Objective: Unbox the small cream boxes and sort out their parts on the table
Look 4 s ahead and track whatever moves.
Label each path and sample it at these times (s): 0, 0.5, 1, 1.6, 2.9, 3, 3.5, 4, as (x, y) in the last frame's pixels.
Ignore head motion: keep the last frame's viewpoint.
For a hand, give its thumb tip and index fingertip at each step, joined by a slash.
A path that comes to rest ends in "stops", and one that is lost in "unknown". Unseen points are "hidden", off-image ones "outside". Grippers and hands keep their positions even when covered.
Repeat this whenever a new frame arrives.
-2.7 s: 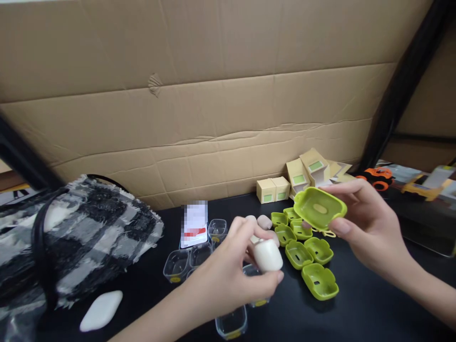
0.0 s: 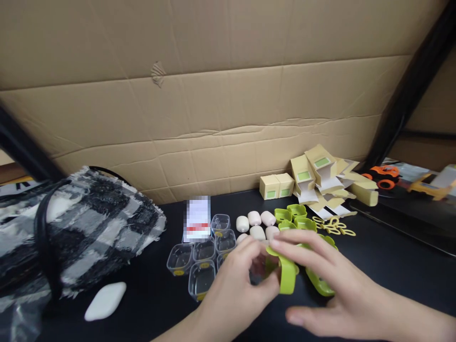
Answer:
green plastic lid: (284, 270) (316, 298) (354, 274) (351, 278) stops
yellow loop: (292, 275) (295, 293) (286, 275) (292, 288) hidden hidden hidden hidden
small cream box: (269, 187) (269, 187) (269, 187) (269, 187) (269, 189) (269, 189) (260, 233) (265, 242)
left hand: (277, 270)/(281, 272) (285, 299)/(282, 293) (277, 283)/(275, 281) (289, 298)/(289, 296) (251, 239)/(255, 234) (247, 234)/(252, 230) (265, 259)/(255, 209) (254, 252)/(266, 217)
right hand: (289, 291)/(273, 250) (327, 306)/(322, 304) (356, 294)/(358, 281) (304, 298)/(302, 296) (267, 189)/(263, 180) (266, 189)/(262, 180) (272, 238)/(262, 212) (278, 247)/(268, 226)

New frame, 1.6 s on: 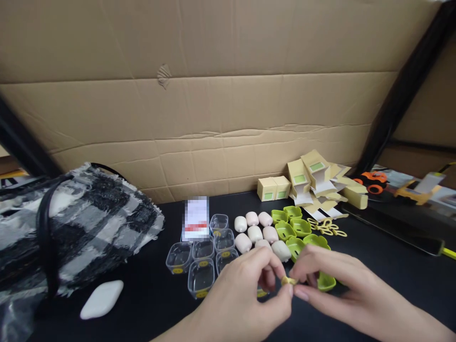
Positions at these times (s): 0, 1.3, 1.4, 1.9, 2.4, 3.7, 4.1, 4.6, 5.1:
small cream box: (266, 189) (266, 191) (267, 191) (259, 231) (263, 238) (259, 229) (228, 196) (237, 204) (254, 220)
green plastic lid: hidden hidden hidden hidden hidden (271, 231) (301, 226) (289, 273) (289, 273)
clear plastic container: hidden hidden hidden hidden hidden hidden (294, 241) (290, 289) (290, 289)
yellow loop: hidden hidden hidden hidden hidden hidden (313, 211) (289, 266) (289, 266)
left hand: (287, 291)/(286, 289) (251, 235)/(255, 231) (247, 231)/(251, 227) (264, 254)/(256, 207) (253, 249)/(266, 215) (252, 245)/(267, 235) (227, 214)/(217, 185) (237, 205)/(222, 200) (255, 218)/(245, 219)
right hand: (300, 290)/(298, 289) (265, 190)/(261, 182) (264, 190)/(260, 182) (270, 235)/(261, 210) (276, 244)/(267, 224) (281, 235)/(278, 237) (307, 216)/(305, 222) unknown

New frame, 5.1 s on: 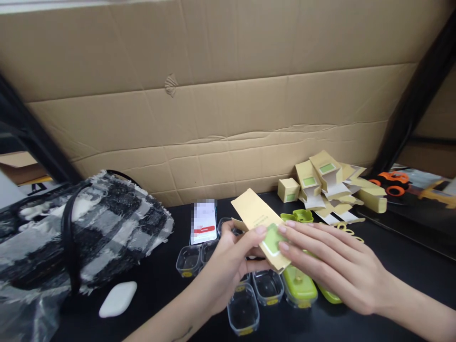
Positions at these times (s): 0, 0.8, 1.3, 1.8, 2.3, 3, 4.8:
small cream box: (262, 228) (262, 258) (269, 256) (379, 142) (357, 169) (414, 188) (414, 188)
green plastic lid: (300, 284) (300, 284) (300, 284) (300, 284) (300, 284) (300, 284) (316, 240)
yellow loop: (299, 278) (299, 278) (299, 278) (299, 278) (299, 278) (299, 278) (322, 222)
left hand: (263, 224)/(253, 224) (267, 229)/(237, 219) (269, 232)/(234, 207) (246, 214)/(241, 208) (257, 222)/(253, 217) (276, 251)/(276, 246) unknown
right hand: (312, 270)/(280, 254) (301, 301)/(268, 287) (312, 284)/(281, 271) (383, 151)/(384, 143) (359, 165)/(353, 158) (310, 261)/(308, 252) (320, 220)/(313, 230)

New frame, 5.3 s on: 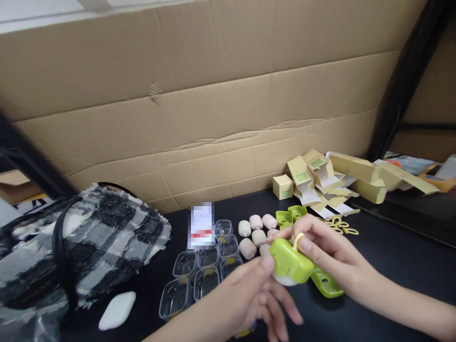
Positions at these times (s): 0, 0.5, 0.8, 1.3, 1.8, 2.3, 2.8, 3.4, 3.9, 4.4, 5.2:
green plastic lid: (291, 260) (278, 273) (285, 286) (289, 299) (320, 217) (324, 250) (282, 259) (270, 275) (277, 282) (285, 284) (272, 209)
white egg-shaped sponge: (286, 278) (273, 287) (280, 300) (279, 313) (242, 208) (241, 218) (234, 217) stops
yellow loop: (299, 240) (284, 252) (288, 260) (296, 276) (321, 216) (317, 239) (298, 258) hidden hidden hidden (272, 268)
left hand: (269, 252)/(290, 287) (301, 303)/(279, 259) (310, 331)/(280, 243) (309, 337)/(277, 243) (253, 217)/(244, 204) (248, 212)/(247, 208) (288, 259)/(284, 250) (272, 278)/(276, 270) (279, 285)/(278, 275) (274, 286)/(278, 286) (262, 269)/(265, 275)
right hand: (297, 234)/(292, 243) (291, 304)/(277, 268) (292, 323)/(266, 271) (305, 332)/(271, 295) (321, 232)/(330, 199) (313, 267)/(320, 223) (291, 284)/(288, 246) (283, 279)/(291, 279) (285, 277)/(296, 285) (291, 306)/(278, 287) (269, 206)/(274, 205)

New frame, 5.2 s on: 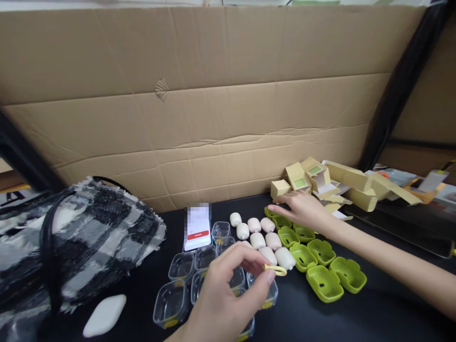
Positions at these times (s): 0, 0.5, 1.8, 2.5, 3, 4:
yellow loop: (276, 270) (288, 288) hidden hidden hidden hidden
small cream box: (280, 189) (280, 189) (280, 190) (268, 212) (265, 262) (260, 252)
left hand: (266, 270)/(270, 277) (277, 283)/(274, 293) (263, 278)/(274, 276) (266, 271)/(253, 227) (258, 277)/(263, 234) (251, 263)/(254, 227)
right hand: (270, 209)/(273, 209) (301, 294)/(290, 294) (278, 187)/(275, 180) (276, 225)/(271, 194) (283, 271)/(271, 240) (296, 274)/(302, 257)

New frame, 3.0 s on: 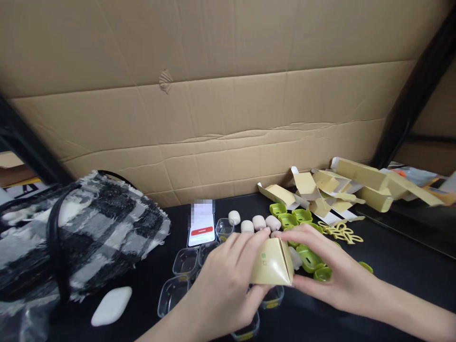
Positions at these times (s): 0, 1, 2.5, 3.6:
small cream box: (271, 262) (266, 251) (275, 262) (242, 215)
left hand: (263, 277)/(270, 233) (256, 263)/(261, 225) (268, 271)/(273, 285) (246, 235)/(225, 208)
right hand: (290, 272)/(278, 239) (304, 275)/(313, 259) (292, 268)/(285, 267) (307, 274)/(302, 278)

